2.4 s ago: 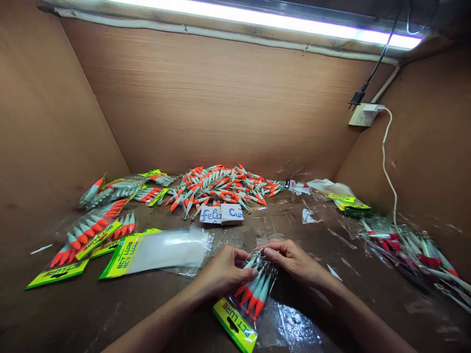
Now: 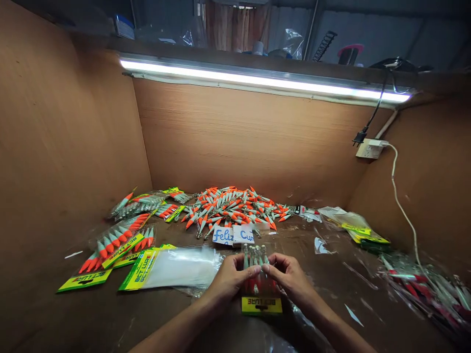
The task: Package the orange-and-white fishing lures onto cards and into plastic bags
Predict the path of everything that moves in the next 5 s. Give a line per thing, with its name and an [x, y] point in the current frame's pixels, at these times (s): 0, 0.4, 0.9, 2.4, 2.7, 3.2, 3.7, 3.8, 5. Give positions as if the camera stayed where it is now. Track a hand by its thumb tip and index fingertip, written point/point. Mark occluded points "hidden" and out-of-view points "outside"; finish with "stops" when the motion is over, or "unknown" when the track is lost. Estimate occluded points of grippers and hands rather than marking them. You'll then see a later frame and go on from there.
clear bag of lures with yellow header: [259, 282] [259, 280] [259, 285] [254, 285] [258, 298] [259, 299] [257, 300] [259, 299] [256, 296]
left hand: [262, 269]/[261, 266] [261, 265]/[260, 269] [266, 274]/[261, 276] [265, 276]/[260, 273] [272, 283]/[262, 286] [272, 291]/[265, 296] [272, 288]/[266, 288] [270, 284]/[266, 283] [268, 278]/[260, 284]
right hand: [264, 266]/[267, 273] [266, 263]/[267, 271] [269, 275]/[266, 270] [271, 257]/[263, 253] [269, 260]/[266, 265] [272, 256]/[268, 252] [272, 257]/[270, 260] [272, 257]/[272, 263] [272, 256]/[268, 260]

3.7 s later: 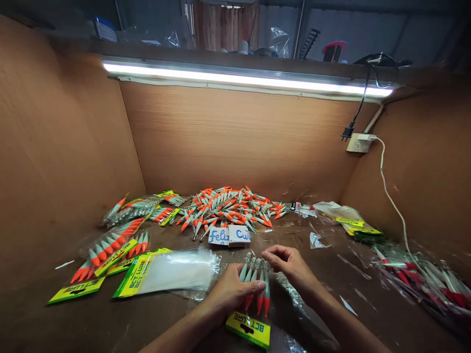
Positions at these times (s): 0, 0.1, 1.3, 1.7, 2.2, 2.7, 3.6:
left hand: [267, 285]/[261, 285] [265, 282]/[261, 280] [263, 276]/[256, 282] [265, 283]/[262, 283] [266, 291]/[264, 289] [260, 287]/[259, 287] [262, 276]/[263, 269]
right hand: [266, 254]/[265, 258] [266, 254]/[267, 261] [266, 254]/[263, 258] [266, 264]/[265, 266] [268, 260]/[269, 268] [264, 259]/[270, 267] [267, 258]/[264, 261]

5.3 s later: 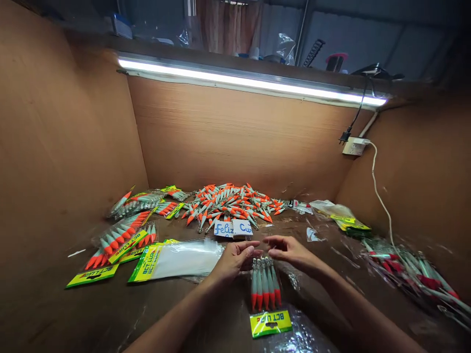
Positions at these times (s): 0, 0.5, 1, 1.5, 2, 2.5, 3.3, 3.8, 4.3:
clear bag of lures with yellow header: [266, 292] [260, 298] [258, 299] [259, 298] [261, 287] [259, 230] [143, 212] stops
white card holder with blue writing: [233, 227] [233, 227] [233, 227] [233, 227] [233, 227] [233, 227] [232, 230] [248, 243] [255, 239]
right hand: [272, 249]/[266, 241] [266, 259]/[265, 259] [267, 265]/[263, 266] [292, 292]/[271, 281] [276, 266]/[277, 258] [272, 233]/[268, 224] [239, 240]/[231, 228] [258, 243]/[252, 239] [259, 234]/[259, 234]

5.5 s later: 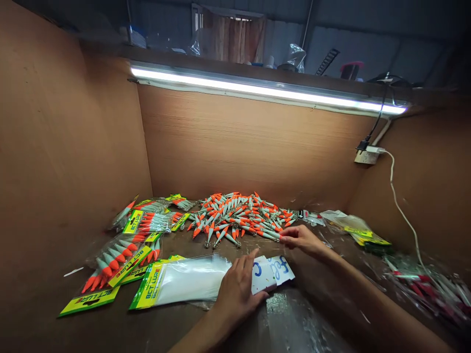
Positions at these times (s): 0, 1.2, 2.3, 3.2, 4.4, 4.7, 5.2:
white card holder with blue writing: [268, 275] [273, 278] [272, 275] [279, 282] stops
orange-and-white lure: [272, 235] [287, 292] stops
orange-and-white lure: hidden hidden hidden hidden [304, 251] [302, 257] [301, 266]
orange-and-white lure: hidden hidden hidden hidden [292, 242] [296, 256] [299, 257]
left hand: [266, 292]/[259, 251] [265, 298]/[265, 248] [264, 295]/[263, 248] [270, 302]/[265, 252] [266, 300]/[270, 252] stops
right hand: [281, 238]/[279, 241] [262, 219]/[260, 220] [255, 203]/[252, 204] [234, 199]/[234, 201] [301, 247]/[300, 245] [302, 267]/[300, 268] [306, 259]/[298, 251]

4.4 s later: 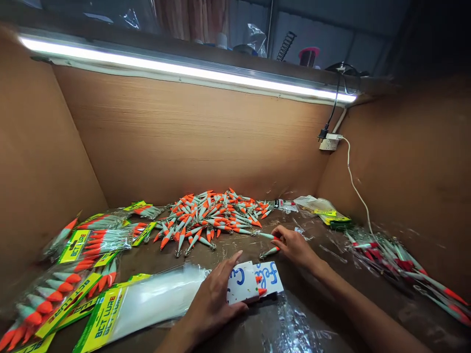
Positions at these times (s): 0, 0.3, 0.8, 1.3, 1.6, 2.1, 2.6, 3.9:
white card holder with blue writing: [252, 281] [252, 278] [254, 279] [253, 279] [252, 275] [259, 285] [257, 284] [262, 285]
orange-and-white lure: [271, 251] [265, 262] [264, 273] stops
orange-and-white lure: [266, 236] [269, 251] [273, 251] [267, 255] [274, 245] [265, 272] [262, 276] [262, 276]
right hand: [275, 240]/[273, 238] [275, 261]/[274, 262] [280, 251]/[272, 244] [276, 255]/[272, 255] [281, 246]/[277, 246] [264, 273]/[262, 272] [240, 231]/[237, 225] [269, 266]/[270, 265]

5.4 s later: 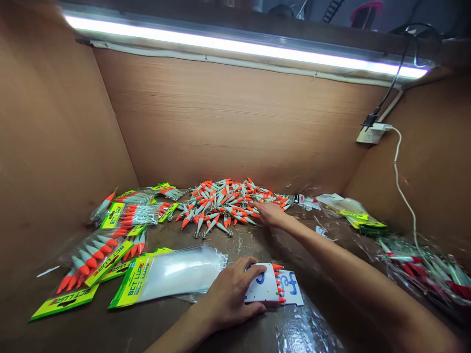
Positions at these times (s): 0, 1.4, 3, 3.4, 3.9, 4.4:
white card holder with blue writing: [272, 285] [271, 284] [272, 284] [270, 298] [271, 291] [286, 277]
empty clear bag with yellow header: hidden hidden [181, 273] [180, 274] [176, 278] [212, 294]
left hand: [261, 313]/[268, 272] [261, 307]/[270, 269] [193, 254]/[192, 244] [193, 249]/[190, 253] [200, 246]/[203, 247] [245, 262]/[238, 268]
right hand: [262, 215]/[253, 207] [299, 247]/[298, 244] unknown

